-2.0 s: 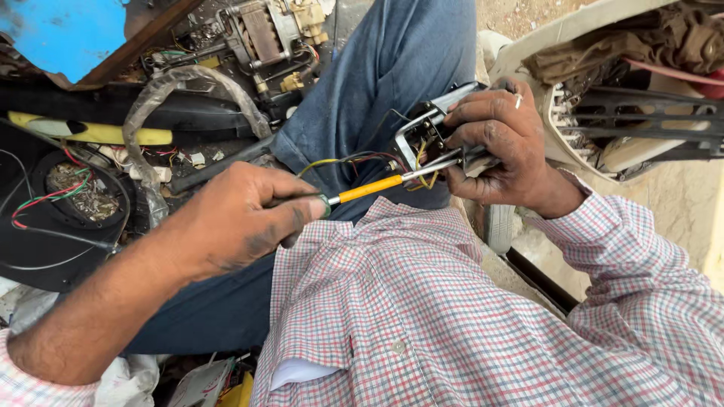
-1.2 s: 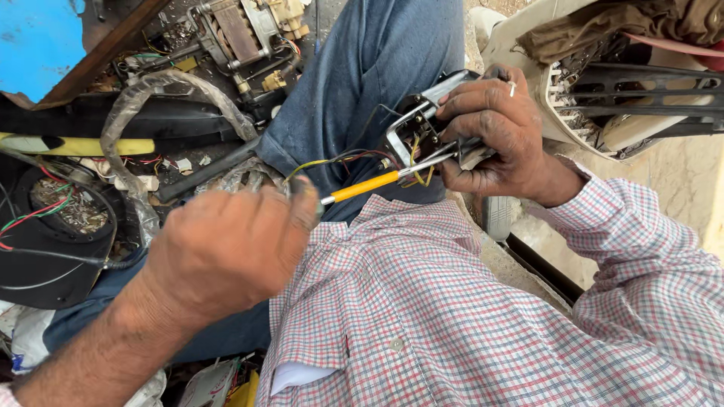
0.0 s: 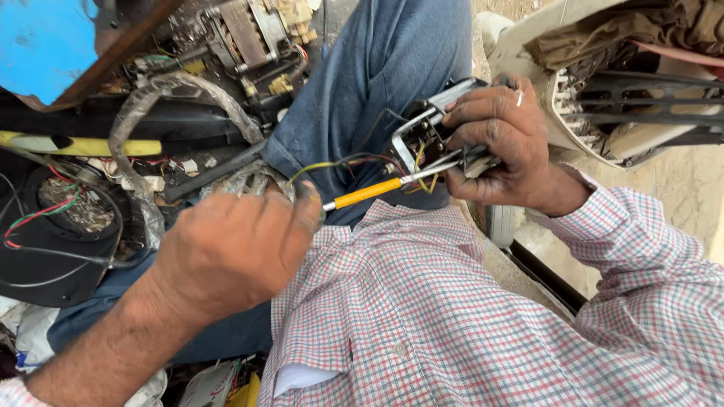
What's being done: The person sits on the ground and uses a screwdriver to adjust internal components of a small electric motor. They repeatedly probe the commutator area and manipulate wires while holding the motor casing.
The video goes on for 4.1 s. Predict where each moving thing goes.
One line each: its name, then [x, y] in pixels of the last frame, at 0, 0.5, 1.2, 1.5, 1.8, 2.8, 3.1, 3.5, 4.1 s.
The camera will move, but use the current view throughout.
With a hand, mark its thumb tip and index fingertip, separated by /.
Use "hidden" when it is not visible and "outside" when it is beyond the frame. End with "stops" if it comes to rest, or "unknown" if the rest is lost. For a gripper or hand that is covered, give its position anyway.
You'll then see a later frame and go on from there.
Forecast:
screwdriver with green handle and yellow shaft: [348, 199] [347, 205] [355, 205] [348, 205] [347, 207] [346, 213] [342, 219] [347, 215] [349, 212]
left hand: [296, 219]/[300, 195] [330, 227]/[322, 201] [320, 227]/[318, 200] [317, 234]/[314, 202] [318, 246]/[303, 206] [314, 227]/[318, 232] [306, 236]/[311, 232] [325, 243]/[310, 214] [321, 245]/[312, 214]
right hand: [442, 167]/[458, 141] [436, 174]/[452, 152] [437, 168]/[454, 147] [441, 166]/[456, 142] [443, 173]/[455, 151] [438, 176]/[451, 157] stops

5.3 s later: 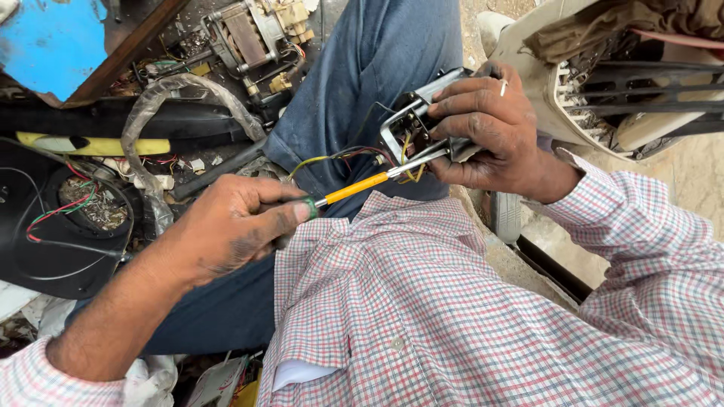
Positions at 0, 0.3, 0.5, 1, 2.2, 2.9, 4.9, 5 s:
screwdriver with green handle and yellow shaft: [338, 196] [343, 190] [337, 194] [342, 195] [324, 196] [237, 195] hidden hidden
small electric motor with metal frame and loose wires: [441, 119] [442, 121] [442, 121] [442, 121] [433, 121] [431, 121] [363, 88] [370, 88]
left hand: [307, 217]/[303, 197] [297, 215]/[292, 188] [308, 202]/[294, 180] [305, 222]/[286, 199] [288, 218]/[271, 181] [249, 215]/[223, 206] unknown
right hand: [426, 154]/[439, 134] [424, 160]/[438, 139] [423, 159]/[438, 137] [422, 155]/[440, 138] [415, 159]/[424, 126] [452, 169]/[419, 45] [382, 137]/[360, 54] [390, 139]/[369, 55]

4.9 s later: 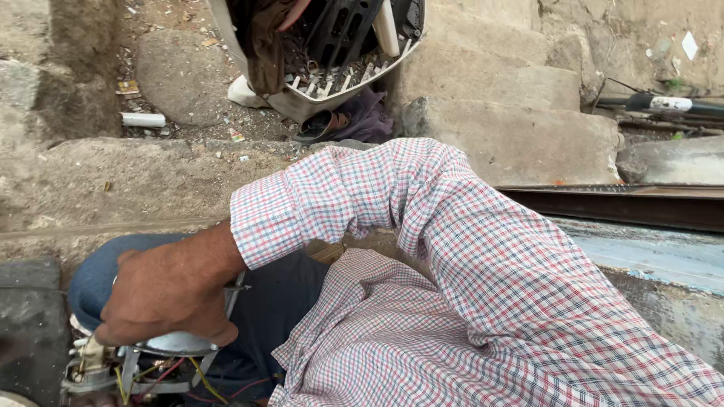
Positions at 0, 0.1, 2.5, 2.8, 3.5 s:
small electric motor with metal frame and loose wires: [172, 345] [171, 346] [150, 290] [155, 288] [164, 301]

